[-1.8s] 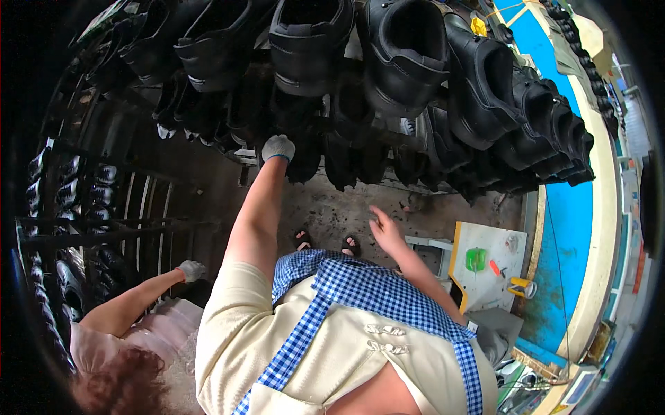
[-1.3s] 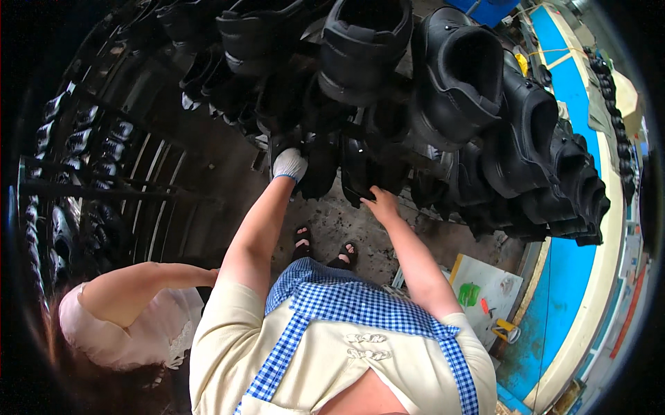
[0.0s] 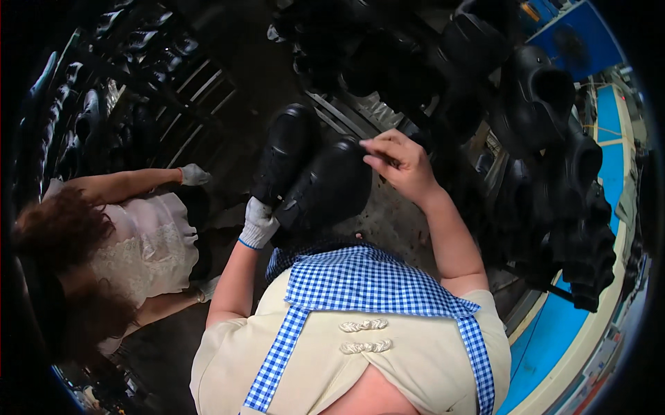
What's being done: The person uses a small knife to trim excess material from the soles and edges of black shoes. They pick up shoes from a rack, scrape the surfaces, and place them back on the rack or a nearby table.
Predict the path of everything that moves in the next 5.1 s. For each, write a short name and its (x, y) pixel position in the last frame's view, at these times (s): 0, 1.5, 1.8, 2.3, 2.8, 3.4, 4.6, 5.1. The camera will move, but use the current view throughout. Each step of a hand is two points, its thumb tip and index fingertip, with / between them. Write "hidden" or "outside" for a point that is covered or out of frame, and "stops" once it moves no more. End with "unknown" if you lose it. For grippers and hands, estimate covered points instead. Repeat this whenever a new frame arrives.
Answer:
small yellow-handled knife: (376, 155) (256, 193) (255, 205) (266, 188) (304, 143) (343, 173) (318, 171) (345, 181)
pair of black shoes: (306, 174) (274, 230) (272, 241) (277, 236) (290, 226) (284, 204) (292, 212) (292, 214)
left hand: (288, 206)/(282, 176) (259, 264)/(256, 243) (262, 272)/(258, 253) (262, 272)/(257, 256) (270, 261)/(265, 248) (273, 240)/(262, 227) (283, 248)/(276, 239) (282, 250)/(277, 240)
right hand: (368, 161)/(365, 146) (270, 184)/(263, 177) (271, 197)/(263, 189) (275, 193)/(268, 183) (303, 163)/(309, 158) (354, 180)/(338, 170) (341, 177)/(327, 169) (369, 187)/(354, 180)

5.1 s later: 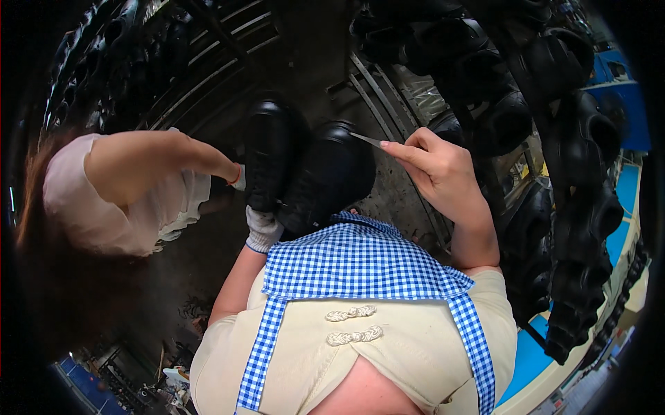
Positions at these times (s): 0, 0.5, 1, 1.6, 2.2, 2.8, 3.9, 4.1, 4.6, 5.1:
small yellow-handled knife: (378, 143) (363, 138) (378, 145) (422, 208) (387, 243) (408, 244) (433, 228) (438, 212) (430, 219) (417, 218)
pair of black shoes: (301, 169) (304, 171) (305, 169) (367, 126) (407, 96) (407, 98) hidden hidden hidden hidden
pair of black shoes: hidden hidden hidden (459, 166) (459, 166) (452, 174) (412, 181) (399, 178) (392, 177) (409, 182)
left hand: (280, 203)/(278, 191) (283, 204)/(281, 191) (285, 203)/(282, 195) (340, 130)/(335, 125) (415, 89)/(413, 80) (441, 162)/(440, 143) (353, 159)/(352, 154) (340, 167)/(346, 157) (324, 177)/(341, 160) (335, 182)/(354, 165)
right hand: (400, 158)/(388, 145) (390, 151)/(377, 139) (398, 160)/(387, 147) (415, 202)/(416, 192) (384, 237)/(388, 234) (407, 237)/(407, 233) (424, 224)/(425, 220) (424, 214)/(425, 204) (418, 218)/(428, 203) (427, 226)/(433, 220)

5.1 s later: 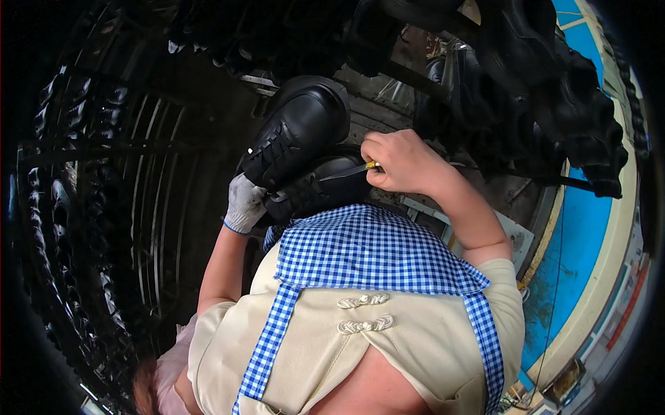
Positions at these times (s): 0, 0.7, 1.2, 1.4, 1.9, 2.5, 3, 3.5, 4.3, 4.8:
small yellow-handled knife: (359, 168) (360, 116) (374, 105) (393, 119) (365, 163) (360, 165) (369, 164) (392, 181) (401, 223) (398, 237)
pair of black shoes: (306, 154) (317, 156) (317, 156) (315, 155) (308, 155) (312, 156) (312, 156) (340, 141) (368, 86) (363, 79)
left hand: (281, 190)/(282, 167) (286, 189)/(287, 171) (282, 189)/(285, 171) (284, 188)/(285, 169) (278, 190)/(278, 166) (284, 187)/(286, 167) (279, 181)/(285, 165) (303, 157)/(300, 147) (381, 99)/(382, 78) (423, 90)/(422, 78)
right hand: (375, 167)/(375, 159) (377, 117)/(373, 103) (375, 111)/(378, 103) (385, 127)/(395, 122) (373, 165)/(370, 158) (376, 166)/(375, 156) (378, 174)/(381, 169) (387, 189)/(390, 190) (393, 220)/(392, 220) (389, 238)/(388, 236)

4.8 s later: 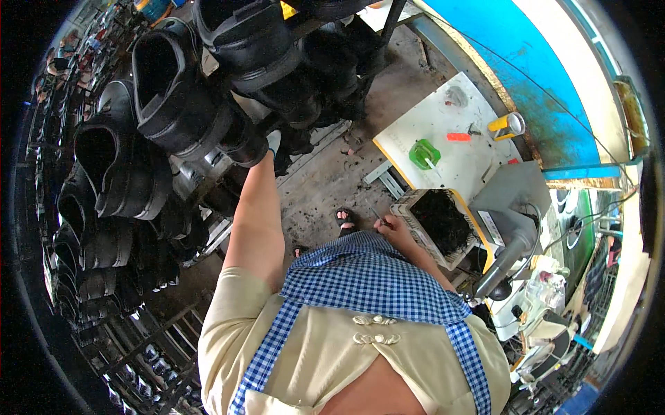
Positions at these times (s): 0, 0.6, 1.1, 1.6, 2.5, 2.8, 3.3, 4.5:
small yellow-handled knife: (381, 220) (384, 173) (338, 184) (332, 205) (337, 218) (342, 178) (398, 218) (413, 216)
pair of black shoes: (291, 143) (309, 172) (291, 219) (291, 245) (294, 256) (297, 227) (293, 145) (287, 143)
left hand: (271, 127)/(261, 122) (295, 185)/(296, 182) (287, 248)/(280, 226) (289, 271)/(277, 253) (293, 282)/(281, 265) (291, 254)/(284, 243) (277, 145)/(276, 148) (338, 104)/(328, 102)
right hand: (377, 228)/(376, 228) (376, 180)/(368, 178) (330, 211)/(329, 200) (327, 222)/(314, 211) (339, 224)/(330, 220) (335, 193)/(335, 189) (386, 222)/(385, 220) (411, 218)/(406, 220)

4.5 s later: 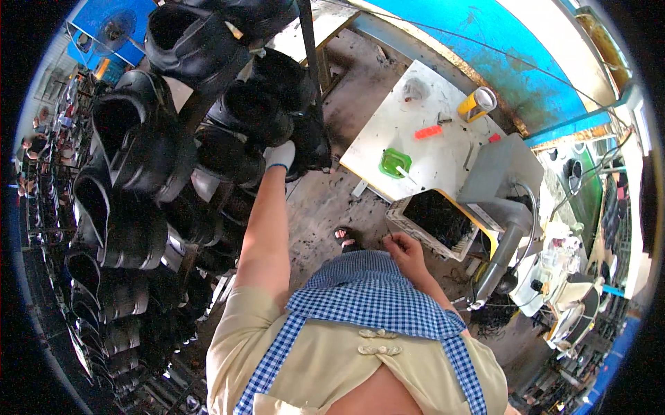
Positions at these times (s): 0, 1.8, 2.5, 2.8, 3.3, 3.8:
small yellow-handled knife: (391, 237) (343, 269) (375, 269) (371, 283) (360, 285) (381, 245)
pair of black shoes: (299, 145) (321, 272) (313, 266) (311, 270) (316, 265) (314, 261)
left hand: (291, 139)/(283, 138) (284, 294)/(290, 284) stops
right hand: (388, 240)/(385, 242) (361, 266)/(364, 257) (377, 278)/(377, 270) (372, 289)/(368, 282) (376, 282)/(377, 276) (384, 262)/(387, 257)

